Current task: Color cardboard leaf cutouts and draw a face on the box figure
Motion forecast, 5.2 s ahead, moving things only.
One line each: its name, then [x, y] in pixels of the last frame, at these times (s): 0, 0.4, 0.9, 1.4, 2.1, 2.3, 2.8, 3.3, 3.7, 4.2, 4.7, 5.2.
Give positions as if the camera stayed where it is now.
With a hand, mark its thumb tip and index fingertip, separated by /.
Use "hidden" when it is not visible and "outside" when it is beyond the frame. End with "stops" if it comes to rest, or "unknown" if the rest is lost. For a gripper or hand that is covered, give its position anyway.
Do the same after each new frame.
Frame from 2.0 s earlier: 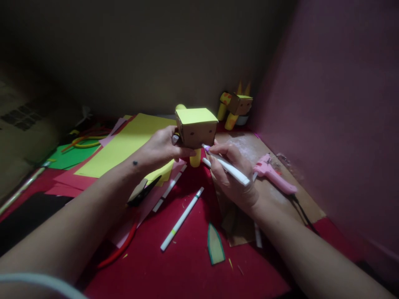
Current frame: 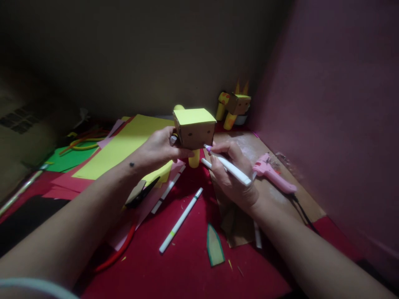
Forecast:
white marker with purple collar: [228, 164] [229, 164] [228, 165] [229, 164] [230, 164] [234, 163] [231, 167] [235, 166] [228, 170] [227, 169] [227, 168] [223, 170]
right hand: [213, 157]/[213, 155] [214, 156]/[214, 154] [213, 156]/[214, 155] [213, 157]/[214, 155] [213, 156]/[215, 154] [217, 155]/[218, 153] [214, 160]/[216, 155] [219, 159]/[218, 155] [213, 165]/[208, 162] [213, 164]/[213, 155] [215, 161]/[214, 157] [209, 163]/[207, 159]

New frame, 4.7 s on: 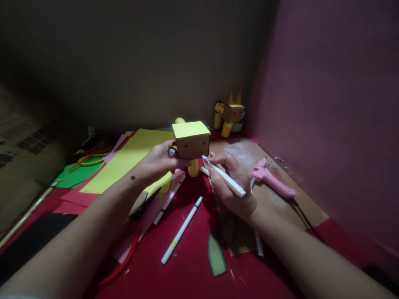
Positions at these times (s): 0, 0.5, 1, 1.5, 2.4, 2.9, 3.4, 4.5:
cardboard box figure with yellow top and no ears: [191, 142] [191, 142] [191, 141] [192, 142] [192, 141] [191, 141] [176, 135] [162, 123]
white marker with purple collar: [224, 176] [219, 179] [214, 177] [214, 177] [215, 177] [232, 170] [257, 155] [247, 164]
left hand: [191, 165]/[190, 150] [193, 166]/[189, 152] [192, 165]/[189, 151] [193, 165]/[190, 153] [193, 164]/[191, 152] [192, 166]/[191, 151] [180, 154]/[175, 149] [164, 134]/[163, 140]
right hand: [212, 170]/[211, 166] [206, 173]/[203, 169] [203, 172]/[200, 169] [202, 172]/[200, 170] [202, 172]/[201, 170] [216, 165]/[214, 165] [253, 141]/[237, 143] [238, 153]/[225, 154]

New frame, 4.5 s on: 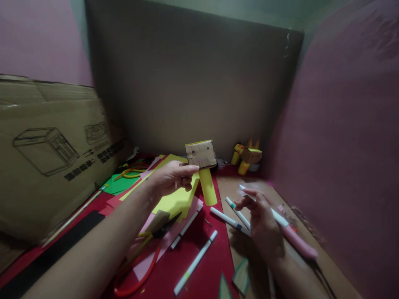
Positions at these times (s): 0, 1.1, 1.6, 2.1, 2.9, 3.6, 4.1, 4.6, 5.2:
cardboard box figure with yellow top and no ears: [200, 159] [206, 156] [207, 153] [207, 154] stops
white marker with purple collar: [265, 207] [250, 192] [249, 192] [248, 191] [247, 194] [248, 195] [245, 196] [244, 196] [242, 197]
left hand: [201, 169]/[196, 171] [208, 168]/[201, 170] [208, 169]/[206, 166] [209, 172]/[205, 167] [210, 173]/[206, 167] stops
right hand: [257, 194]/[245, 192] [236, 181]/[234, 172] [230, 177]/[231, 174] [229, 176]/[230, 173] [229, 178]/[231, 178] [230, 179]/[231, 179] [228, 180]/[229, 180] [225, 181]/[227, 180] [225, 182]/[226, 181]

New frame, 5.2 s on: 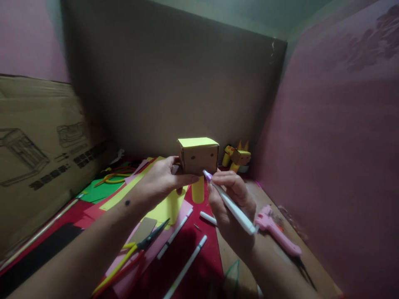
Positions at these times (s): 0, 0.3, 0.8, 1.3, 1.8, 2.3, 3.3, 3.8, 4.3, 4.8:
white marker with purple collar: [229, 203] [230, 203] [230, 204] [227, 205] [227, 204] [227, 205] [227, 204] [240, 198] [238, 197] [234, 198]

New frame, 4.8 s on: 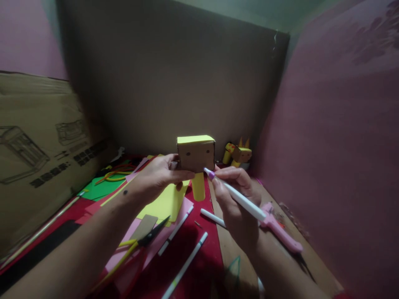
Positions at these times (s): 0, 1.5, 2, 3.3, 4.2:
cardboard box figure with yellow top and no ears: [196, 157] [197, 157] [193, 154] [189, 148] [192, 154]
white marker with purple collar: [235, 194] [236, 193] [257, 179] [244, 177] [255, 170]
left hand: [197, 176]/[193, 168] [198, 176]/[193, 166] [193, 172]/[188, 166] [189, 169]/[181, 160] [191, 173]/[186, 164]
right hand: [216, 182]/[217, 182] [216, 181]/[217, 181] [237, 162]/[236, 159] [228, 174]/[236, 170] [234, 164]/[244, 160]

